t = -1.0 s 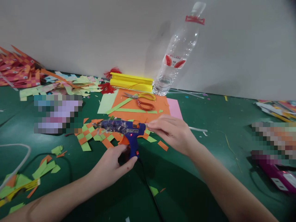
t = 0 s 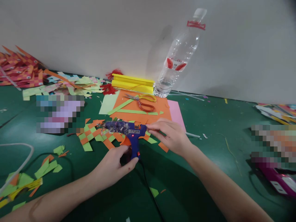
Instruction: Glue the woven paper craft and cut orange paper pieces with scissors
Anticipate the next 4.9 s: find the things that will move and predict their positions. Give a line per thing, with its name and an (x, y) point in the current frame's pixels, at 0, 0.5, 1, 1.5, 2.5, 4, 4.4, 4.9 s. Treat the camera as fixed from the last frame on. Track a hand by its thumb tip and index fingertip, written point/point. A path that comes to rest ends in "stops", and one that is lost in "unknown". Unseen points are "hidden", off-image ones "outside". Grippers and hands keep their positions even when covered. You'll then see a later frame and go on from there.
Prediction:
blue hot glue gun: (130, 130) (130, 128) (132, 130) (152, 125) (180, 115) (172, 117) stops
long clear glue stick: (189, 134) (190, 138) (173, 132) (186, 128) (202, 106) (218, 86) (220, 84) (221, 82)
left hand: (137, 157)/(131, 160) (139, 156)/(137, 155) (139, 157)/(132, 160) (141, 168)/(143, 161) (143, 195)/(139, 198) (140, 198)/(138, 200) stops
right hand: (151, 131)/(146, 130) (155, 132)/(149, 126) (136, 151)/(138, 144) (154, 140)/(154, 142) (178, 126)/(187, 117) (178, 127)/(181, 116) stops

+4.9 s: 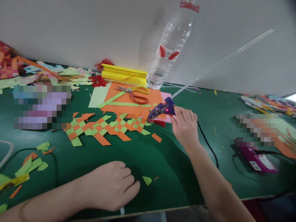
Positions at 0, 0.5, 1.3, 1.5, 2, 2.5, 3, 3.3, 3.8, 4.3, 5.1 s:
long clear glue stick: (213, 68) (215, 68) (213, 70) (216, 68) (216, 69) (212, 69) (219, 68) (214, 66) (216, 66) (217, 67) (219, 66)

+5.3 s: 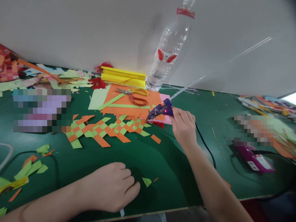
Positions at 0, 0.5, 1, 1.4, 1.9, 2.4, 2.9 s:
blue hot glue gun: (163, 109) (163, 109) (166, 107) (177, 103) (176, 102) (177, 96) (174, 94)
long clear glue stick: (212, 72) (213, 70) (212, 79) (210, 90) (198, 98) (203, 100) (201, 100)
right hand: (171, 117)/(171, 108) (171, 117)/(169, 107) (169, 117)/(173, 107) (174, 113)/(183, 104) (173, 111)/(181, 104) (174, 100)/(179, 100) (173, 98)/(177, 97)

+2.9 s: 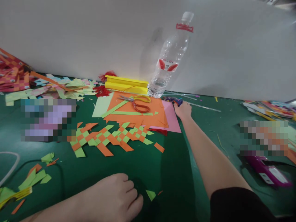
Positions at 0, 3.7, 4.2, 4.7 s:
right hand: (175, 104)/(179, 104) (164, 129)/(163, 127) stops

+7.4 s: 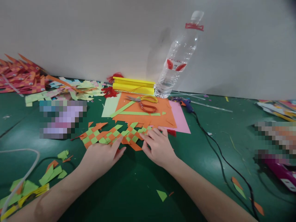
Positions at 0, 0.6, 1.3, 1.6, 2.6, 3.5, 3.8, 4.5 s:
left hand: (122, 148)/(120, 139) (121, 147)/(120, 139) (119, 146)/(119, 140) (118, 146)/(119, 138) (118, 145)/(119, 137) (113, 145)/(120, 137) (113, 145)/(120, 137) (107, 143)/(105, 137)
right hand: (145, 139)/(140, 135) (145, 139)/(140, 136) (153, 136)/(147, 134) (152, 136)/(148, 136) (142, 143)/(143, 138) (139, 146)/(139, 136) (139, 146)/(139, 136) (141, 142)/(140, 136)

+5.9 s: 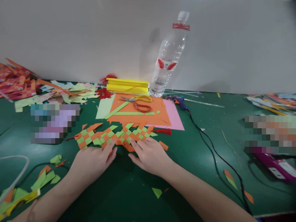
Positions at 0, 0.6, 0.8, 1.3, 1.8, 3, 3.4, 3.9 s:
left hand: (112, 148)/(111, 142) (114, 149)/(111, 147) (114, 148)/(110, 145) (116, 152)/(113, 152) (118, 155)/(110, 157) (117, 154)/(114, 155) (118, 156)/(115, 158) (120, 156)/(117, 158)
right hand: (129, 154)/(130, 140) (130, 153)/(131, 139) (131, 151)/(131, 137) (129, 163)/(134, 160) (128, 166)/(140, 165) (162, 128)/(164, 136) (195, 101)/(195, 100) (181, 101)/(183, 103)

